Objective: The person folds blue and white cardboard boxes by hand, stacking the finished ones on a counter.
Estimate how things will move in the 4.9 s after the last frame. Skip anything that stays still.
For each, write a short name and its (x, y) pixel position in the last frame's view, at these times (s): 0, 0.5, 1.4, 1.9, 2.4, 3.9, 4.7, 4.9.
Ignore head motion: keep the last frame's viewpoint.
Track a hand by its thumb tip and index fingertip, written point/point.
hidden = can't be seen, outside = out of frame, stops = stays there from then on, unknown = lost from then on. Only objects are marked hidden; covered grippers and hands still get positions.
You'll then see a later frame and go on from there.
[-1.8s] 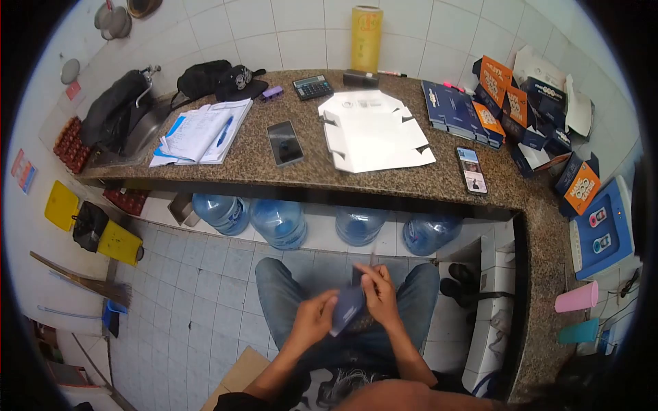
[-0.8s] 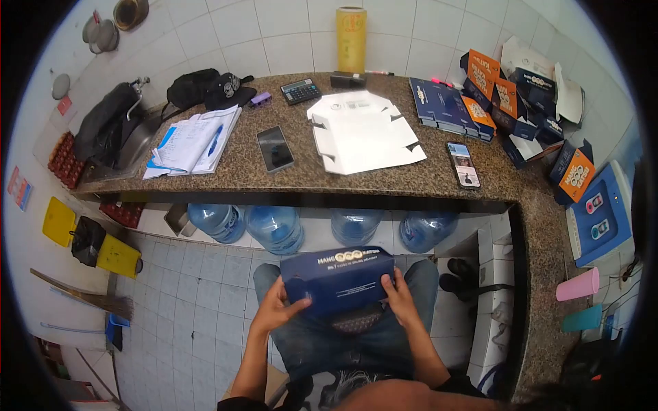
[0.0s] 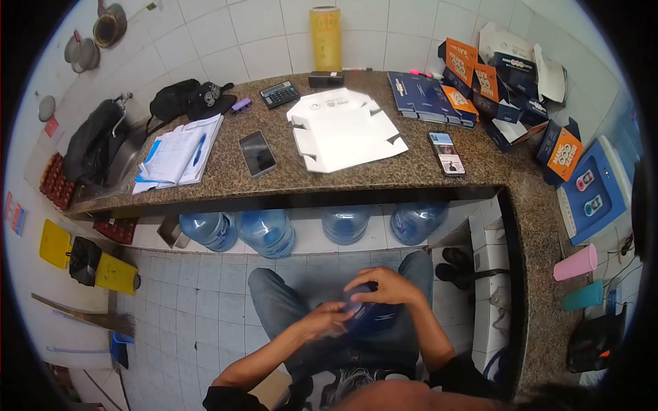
blue and white cardboard box: (368, 311) (356, 308) (296, 275) (321, 269) (553, 51) (499, 35) stops
blue and white cardboard box: (344, 129) (344, 129) (344, 129) (344, 129) (344, 129) (412, 189) (288, 280) (283, 272)
left hand: (351, 312)/(355, 312) (347, 304)/(352, 306) (312, 283)/(323, 284) (320, 283)/(332, 294) (317, 292)/(304, 253) (386, 275)/(393, 259) (285, 279)/(292, 275) (283, 274)/(291, 272)
right hand: (354, 302)/(346, 289) (360, 290)/(351, 284) (329, 289)/(327, 269) (331, 282)/(338, 259) (575, 78)/(585, 74) (375, 263)/(381, 248) (331, 304)/(310, 285) (324, 310)/(312, 295)

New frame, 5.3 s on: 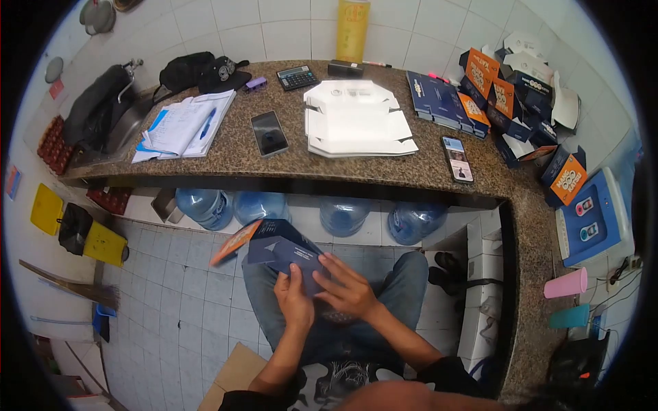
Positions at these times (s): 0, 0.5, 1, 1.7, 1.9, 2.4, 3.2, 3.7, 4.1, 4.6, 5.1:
blue and white cardboard box: (280, 257) (274, 257) (334, 294) (341, 260) (351, 280) (365, 306) (353, 248) (331, 263) (458, 223) (599, 76) (599, 76)
blue and white cardboard box: (358, 118) (358, 118) (358, 118) (358, 118) (358, 118) (358, 118) (358, 118) (358, 118) (358, 118) (358, 118) (365, 105)
left hand: (291, 265)/(301, 262) (316, 269)/(323, 267) (322, 289)/(321, 271) (295, 288)/(295, 260) (320, 301)/(321, 286) (341, 306)/(344, 308) (329, 270)/(337, 266) (312, 264)/(326, 282) (331, 283)/(313, 240) (380, 195)/(375, 163) (351, 129)/(350, 125)
right hand: (319, 294)/(314, 274) (321, 275)/(323, 261) (337, 300)/(333, 286) (382, 267)/(381, 255) (371, 269)/(388, 245) (360, 306)/(355, 297) (340, 312)/(345, 301) (334, 295)/(339, 285) (432, 244)/(452, 249) (428, 213)/(424, 207) (361, 307)/(356, 301)

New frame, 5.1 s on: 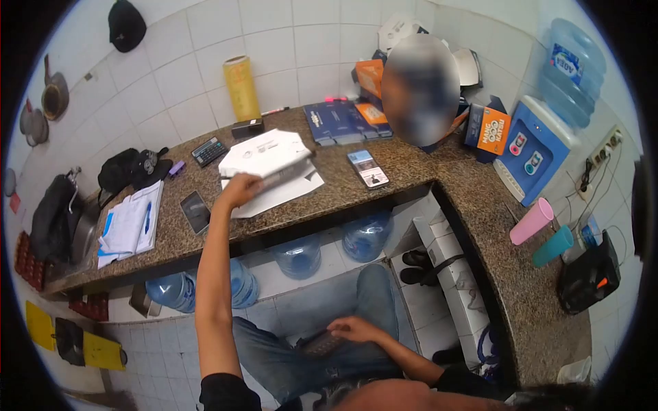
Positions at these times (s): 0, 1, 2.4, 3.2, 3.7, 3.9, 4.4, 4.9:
blue and white cardboard box: (265, 157) (235, 321) (302, 344) (283, 296) (320, 342) (322, 337) (304, 337) (259, 316)
left hand: (259, 184)/(258, 181) (238, 325)/(237, 317) (282, 328)/(277, 314) (265, 333)/(250, 308) (312, 348)/(316, 347) (309, 333)/(315, 336) (304, 326)/(307, 327) (262, 314)/(278, 328)
right hand: (333, 334)/(327, 330) (293, 341)/(279, 326) (300, 324)/(298, 314) (327, 292)/(324, 286) (311, 320)/(302, 311) (319, 333)/(309, 324) (302, 324)/(297, 319) (287, 319)/(283, 302)

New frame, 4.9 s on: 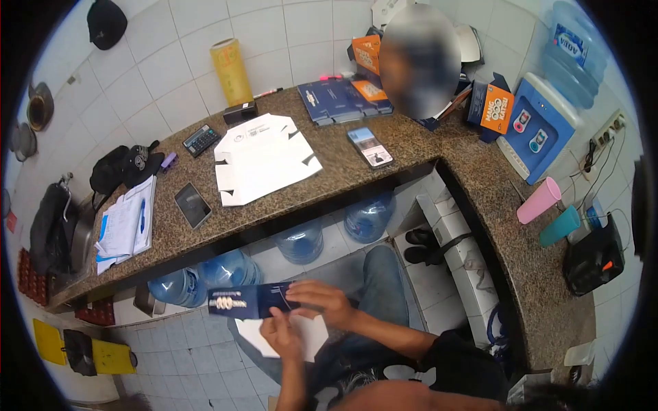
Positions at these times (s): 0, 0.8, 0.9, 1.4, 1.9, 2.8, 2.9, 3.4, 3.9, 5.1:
blue and white cardboard box: (265, 310) (325, 118) (339, 65) (341, 74) stops
blue and white cardboard box: (265, 158) (265, 158) (265, 158) (263, 152) (250, 132) (258, 162) (301, 195) (269, 224) (263, 274) (226, 324)
left hand: (270, 309)/(286, 322) (248, 313)/(232, 284) (270, 287)/(258, 263) (276, 188)/(272, 170) (238, 137)/(236, 141) (256, 202)/(261, 180) (303, 251)/(315, 228) (251, 300)/(238, 288) (192, 360)/(188, 349) (260, 318)/(266, 318)
right hand: (297, 314)/(290, 296) (368, 113)/(374, 123) (369, 62)/(373, 62) (316, 309)/(309, 306) (329, 295)/(324, 294) (310, 266)/(322, 219) (307, 270)/(343, 206) (305, 286)/(302, 235) (332, 257)/(336, 238) (288, 326)/(274, 310)

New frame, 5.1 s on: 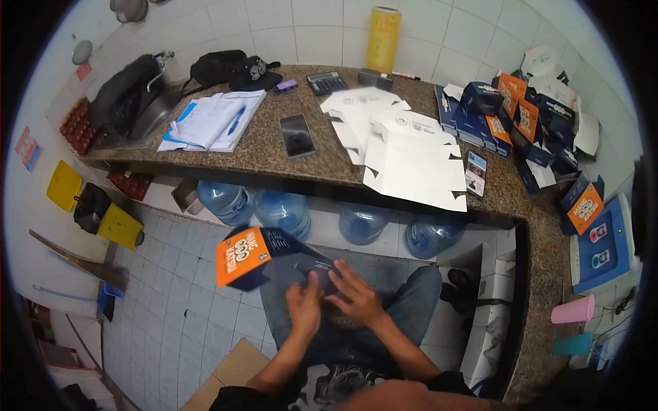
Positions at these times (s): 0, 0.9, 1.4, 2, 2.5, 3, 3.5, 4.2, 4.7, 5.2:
blue and white cardboard box: (276, 262) (308, 262) (340, 298) (343, 264) (354, 306) (371, 303) (363, 303) (304, 259) (310, 256) (434, 84)
left hand: (311, 273)/(315, 276) (330, 287)/(332, 286) (326, 290)/(327, 274) (302, 296)/(313, 279) (347, 319)/(349, 320) (357, 310)/(362, 316) (348, 292)/(352, 303) (304, 270)/(317, 268) (315, 269)/(332, 274) (289, 291)/(291, 267)
right hand: (331, 294)/(331, 272) (340, 298)/(340, 273) (341, 293)/(342, 278) (392, 272)/(389, 260) (376, 286)/(366, 272) (375, 280)/(373, 274) (357, 288)/(358, 281) (324, 288)/(325, 276) (323, 272)/(328, 269) (462, 133)/(472, 130)

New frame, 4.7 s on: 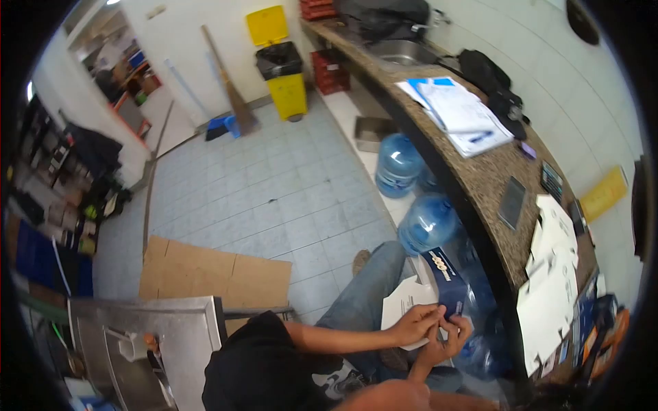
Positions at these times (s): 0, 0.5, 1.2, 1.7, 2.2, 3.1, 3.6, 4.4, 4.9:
blue and white cardboard box: (437, 293) (605, 277) (602, 271) (602, 271) (602, 271) (602, 271) hidden hidden hidden
blue and white cardboard box: (545, 310) (545, 310) (492, 283) (435, 273) (420, 296) (435, 322) (412, 336) (419, 349) (405, 355)
left hand: (440, 312)/(442, 325) (430, 318)/(443, 301) (445, 295)/(457, 282) (417, 312)/(416, 281) (437, 293)/(437, 291) (431, 318)/(435, 314) (428, 324)/(441, 312) (411, 351)/(409, 344) (415, 348)/(406, 355)
right hand: (440, 318)/(446, 321) (587, 332)/(591, 336) (467, 353)/(469, 339) (425, 336)/(440, 325) (426, 348)/(442, 335) (455, 338)/(461, 327) (419, 346)/(434, 333) (451, 345)/(453, 333) (433, 363)/(442, 352)

